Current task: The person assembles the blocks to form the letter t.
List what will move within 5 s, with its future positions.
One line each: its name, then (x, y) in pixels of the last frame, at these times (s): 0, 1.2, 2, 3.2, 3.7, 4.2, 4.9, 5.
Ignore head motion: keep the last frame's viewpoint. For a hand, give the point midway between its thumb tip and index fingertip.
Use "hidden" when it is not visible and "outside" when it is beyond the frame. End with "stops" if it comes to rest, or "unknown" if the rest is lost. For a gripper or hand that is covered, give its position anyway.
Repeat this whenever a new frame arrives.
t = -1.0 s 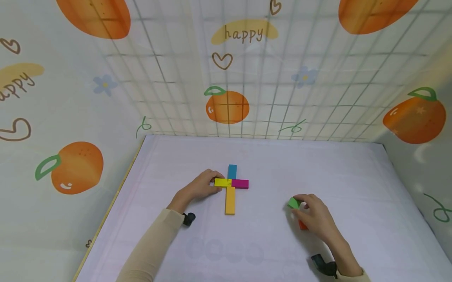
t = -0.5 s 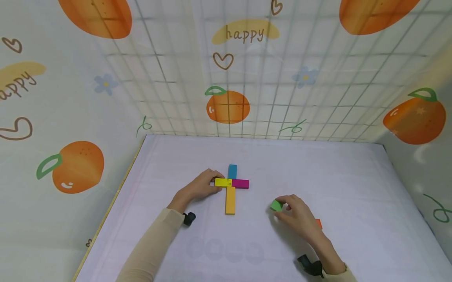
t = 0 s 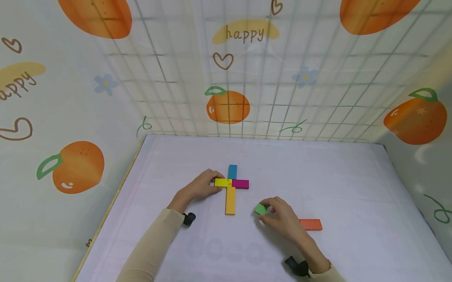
green square block: (261, 209) (238, 220) stops
right hand: (258, 211) (235, 222) (233, 223) (233, 223) (249, 218) (273, 215) (301, 218) (304, 219)

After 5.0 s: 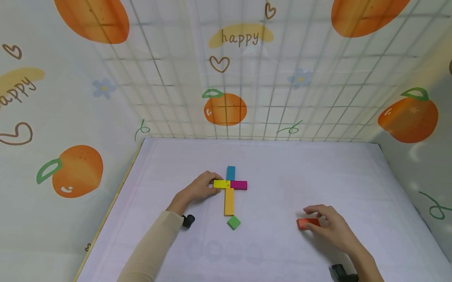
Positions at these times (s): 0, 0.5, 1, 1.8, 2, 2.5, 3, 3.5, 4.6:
red-orange rectangular block: (309, 223) (309, 223) (308, 224) (303, 223) (300, 221) (288, 217) (272, 217) (260, 220) (251, 228)
right hand: (302, 218) (305, 223) (305, 224) (299, 223) (296, 221) (284, 218) (268, 218) (256, 221) (248, 230)

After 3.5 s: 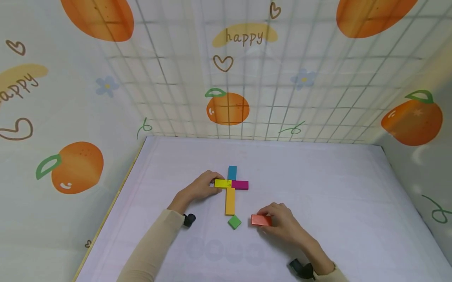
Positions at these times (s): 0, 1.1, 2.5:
red-orange rectangular block: (261, 220) (252, 228) (251, 227)
right hand: (257, 221) (249, 230) (247, 229)

